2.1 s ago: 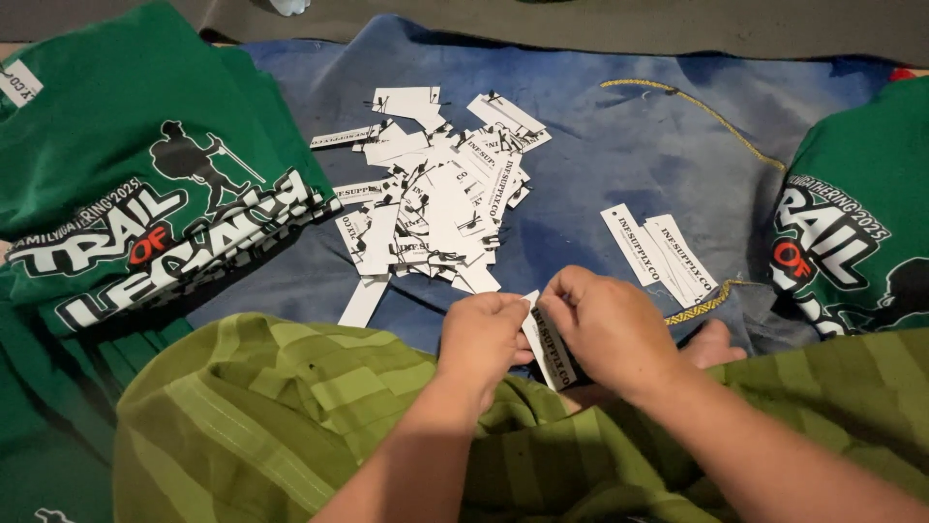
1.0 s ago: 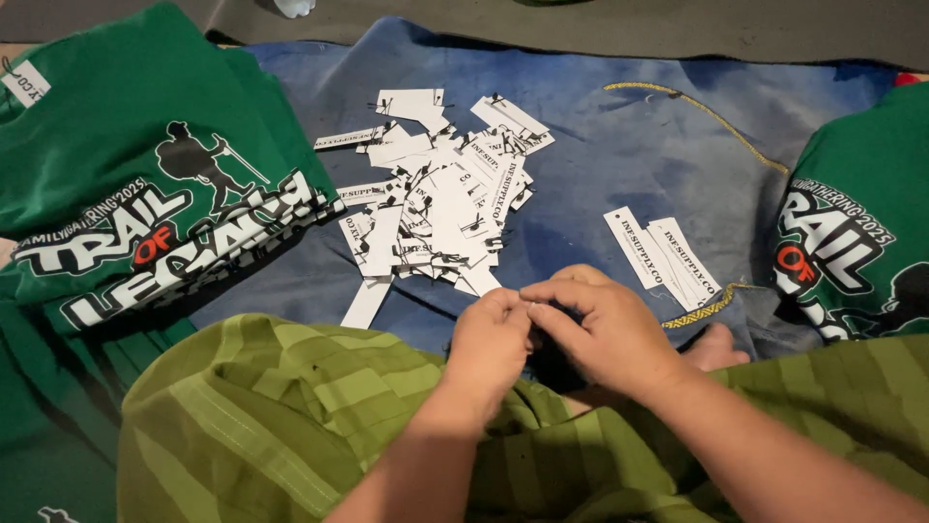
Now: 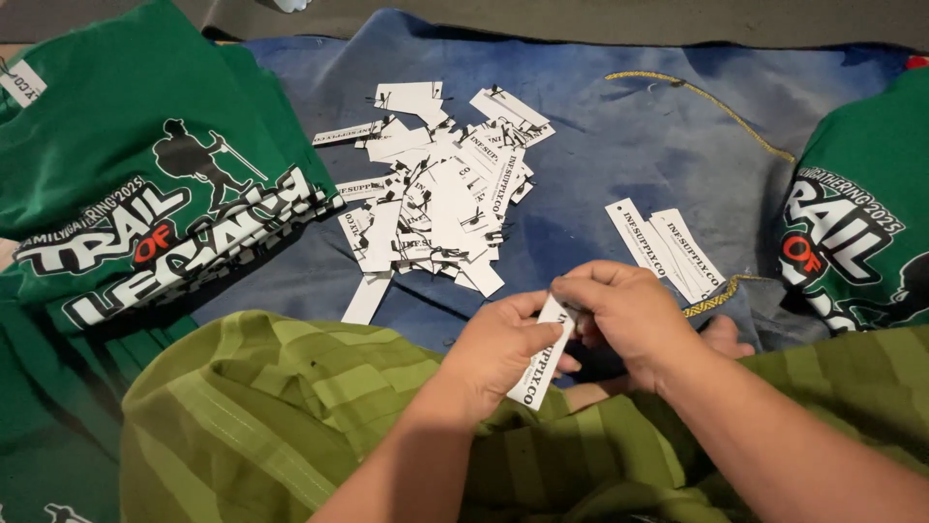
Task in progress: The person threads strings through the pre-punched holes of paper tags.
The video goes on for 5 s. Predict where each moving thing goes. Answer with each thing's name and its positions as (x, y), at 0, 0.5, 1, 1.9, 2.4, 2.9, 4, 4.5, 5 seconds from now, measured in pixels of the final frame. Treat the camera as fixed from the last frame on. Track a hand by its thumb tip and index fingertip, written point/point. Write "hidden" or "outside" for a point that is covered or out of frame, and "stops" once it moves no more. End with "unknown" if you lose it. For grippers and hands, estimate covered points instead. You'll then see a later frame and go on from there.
white paper tag: (541, 353) (530, 336) (522, 336) (525, 330) (521, 333) (520, 334) stops
thin black string: (563, 302) (556, 298) (531, 288) (536, 293) stops
left hand: (562, 326)/(560, 300) (534, 295)/(541, 291) (528, 294)/(534, 293) (524, 284)/(536, 299) (521, 280)/(535, 293) (504, 280)/(526, 294) (518, 284)/(522, 286) (522, 292)/(537, 296) (517, 285)/(522, 286)
right hand: (561, 287)/(560, 296) (602, 297)/(602, 277) (553, 291)/(547, 297) (547, 294)/(545, 303) (535, 311)/(535, 319) (545, 303)/(547, 301) (548, 302)/(549, 301) (540, 312)/(539, 316) (542, 301)/(540, 306)

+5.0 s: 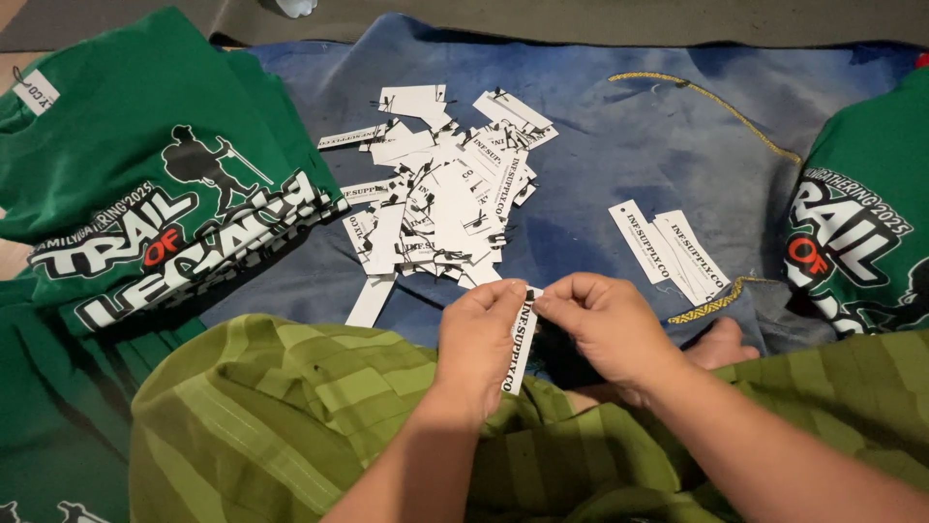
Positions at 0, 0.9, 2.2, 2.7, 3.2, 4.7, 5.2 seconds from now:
white paper tag: (520, 341) (521, 340) (528, 373) (532, 370) (544, 334) (451, 209) (451, 209)
white paper tag: (692, 253) (692, 253) (692, 253) (692, 253) (692, 253) (679, 229) (495, 296)
thin black string: (530, 298) (531, 293) hidden (521, 300) (558, 294) hidden hidden
left hand: (518, 287)/(523, 287) (514, 282)/(533, 288) (527, 305)/(538, 303) (525, 289)/(531, 293) (556, 322)/(552, 312) (553, 314)/(528, 278) (504, 295)/(507, 270)
right hand: (542, 302)/(541, 308) (540, 299)/(539, 304) (531, 307)/(522, 299) (530, 308)/(538, 308) (572, 285)/(577, 303) (707, 247)/(705, 245) (547, 315)/(547, 313)

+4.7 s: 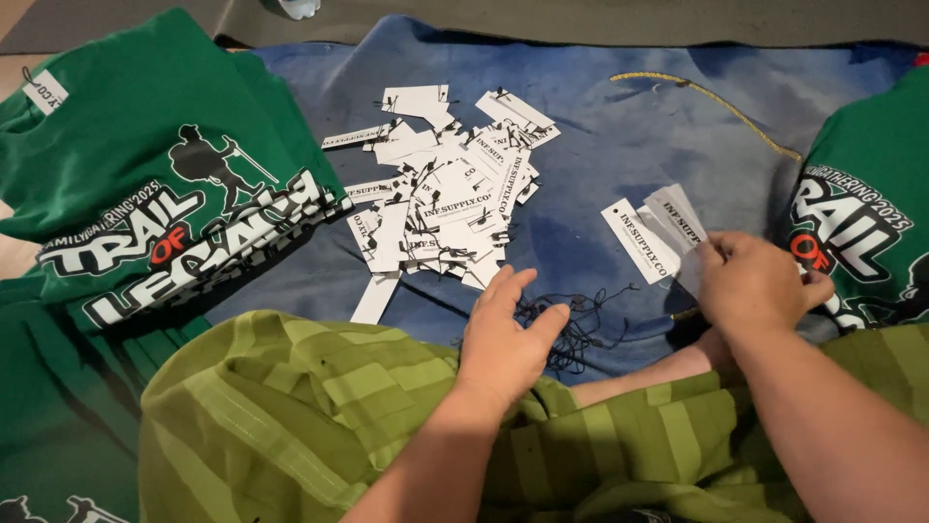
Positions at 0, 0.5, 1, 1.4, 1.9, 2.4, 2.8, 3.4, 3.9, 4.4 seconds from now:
white paper tag: (682, 230) (501, 295) (520, 305) (522, 305) (500, 295) (511, 297) (515, 298) (509, 317) (507, 322) (528, 305)
thin black string: hidden hidden hidden hidden (571, 286) (585, 283) (596, 281) hidden hidden hidden
left hand: (557, 314)/(532, 278) (508, 294)/(511, 270) (554, 308)/(545, 302) (558, 322)/(548, 311) (537, 300)/(532, 296) (545, 317)/(536, 303) (546, 315)/(540, 306) (546, 310)/(534, 303) (496, 275)/(518, 282) (538, 311)/(542, 308)
right hand: (710, 247)/(708, 246) (551, 314)/(550, 312) (573, 298)/(564, 308) (573, 294)/(566, 309) (604, 273)/(594, 276) (582, 291)/(570, 295) (661, 242)/(655, 249) (560, 324)/(528, 292) (558, 304)/(554, 303) (554, 299)/(561, 311)

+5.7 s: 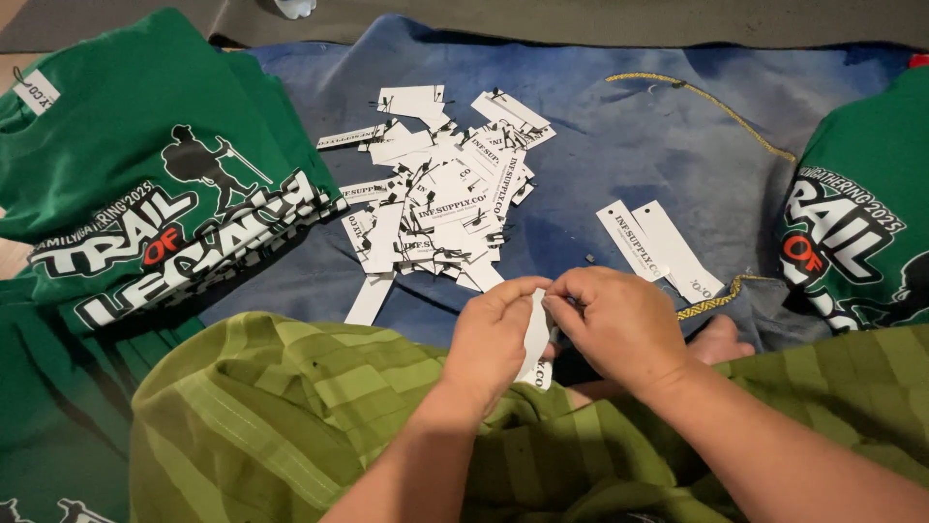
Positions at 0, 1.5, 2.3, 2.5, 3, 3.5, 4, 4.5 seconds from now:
white paper tag: (533, 337) (506, 328) (525, 335) (520, 333) (522, 334) (522, 348) (524, 344) (525, 340)
white paper tag: (541, 373) (557, 348) stops
thin black string: hidden (512, 290) (541, 294) (529, 294) (536, 296) stops
left hand: (527, 303)/(557, 290) (499, 292)/(499, 284) (532, 290)/(540, 302) (514, 280)/(522, 291) (521, 279)/(537, 296) (540, 285)/(550, 296) (529, 271)/(563, 286) (519, 284)/(532, 299)
right hand: (554, 298)/(559, 304) (548, 316)/(532, 324) (558, 312)/(555, 319) (549, 306)/(548, 315) (556, 306)/(548, 311) (541, 312)/(538, 322) (532, 310)/(522, 312) (560, 301)/(552, 305)

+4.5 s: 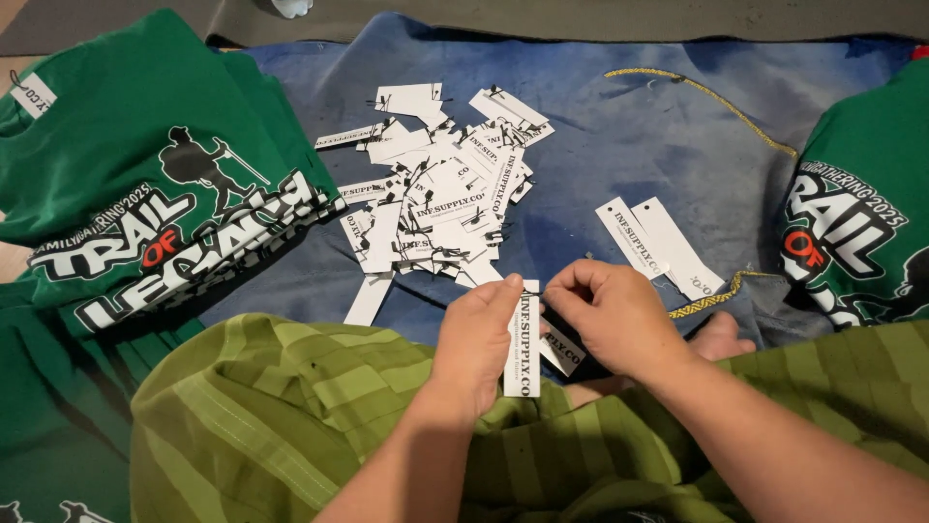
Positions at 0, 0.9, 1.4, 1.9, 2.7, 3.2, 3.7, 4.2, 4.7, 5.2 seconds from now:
white paper tag: (523, 338) (519, 337) (532, 370) (539, 368) (565, 340) (418, 188) (402, 182) stops
left hand: (515, 283)/(529, 298) (514, 274)/(528, 298) (533, 303)/(541, 300) (516, 290)/(525, 291) (536, 293)/(543, 288) (545, 294)/(505, 247) (557, 320)/(560, 305) (545, 308)/(544, 310) (538, 316)/(545, 320) (527, 304)/(529, 306)
right hand: (556, 300)/(549, 304) (546, 306)/(544, 316) (542, 292)/(533, 304) (522, 308)/(534, 319) (562, 289)/(564, 304) (601, 298)/(611, 263) (555, 309)/(555, 312) (630, 240)/(629, 253) (550, 310)/(531, 302) (650, 252)/(654, 251)

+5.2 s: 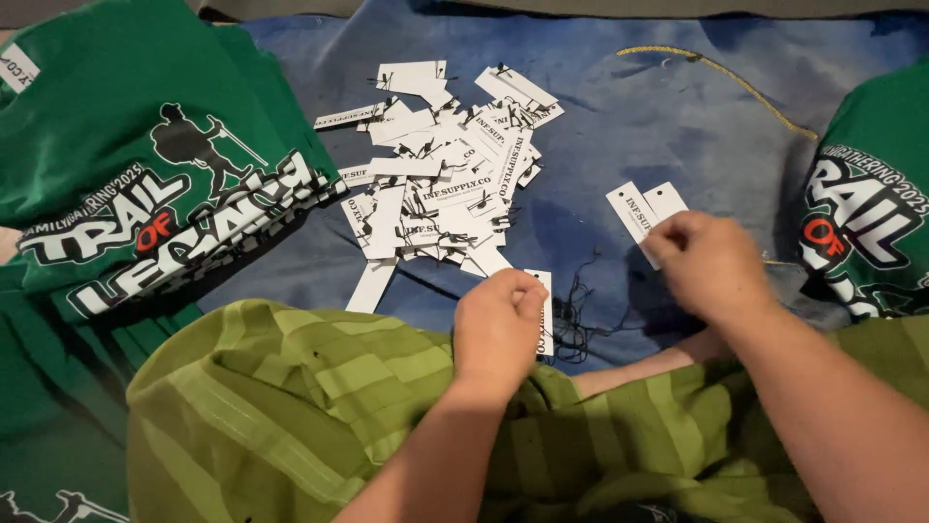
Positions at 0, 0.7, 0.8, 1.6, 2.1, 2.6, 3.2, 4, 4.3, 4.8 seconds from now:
white paper tag: (634, 219) (638, 237) (629, 246) (568, 329) (552, 324) (561, 348) (583, 350) (580, 355) (588, 341) (539, 315)
thin black string: (592, 261) hidden hidden hidden hidden hidden hidden (539, 293) (557, 285) (583, 273)
left hand: (533, 297)/(535, 300) (546, 301)/(542, 291) (547, 298)/(539, 280) (578, 312)/(568, 323) (555, 296)/(548, 302) (555, 309)/(562, 299) (539, 294)/(551, 287) (521, 283)/(535, 284) (580, 316)/(559, 273) (526, 298)/(535, 270)
right hand: (659, 245)/(663, 244) (661, 279)/(680, 254) (655, 270)/(670, 274) (580, 299)/(563, 292) (576, 314)/(578, 319) (563, 290)/(574, 303) (567, 295)/(567, 301) (555, 290)/(565, 305) (562, 270)/(573, 287) (633, 292)/(640, 299)

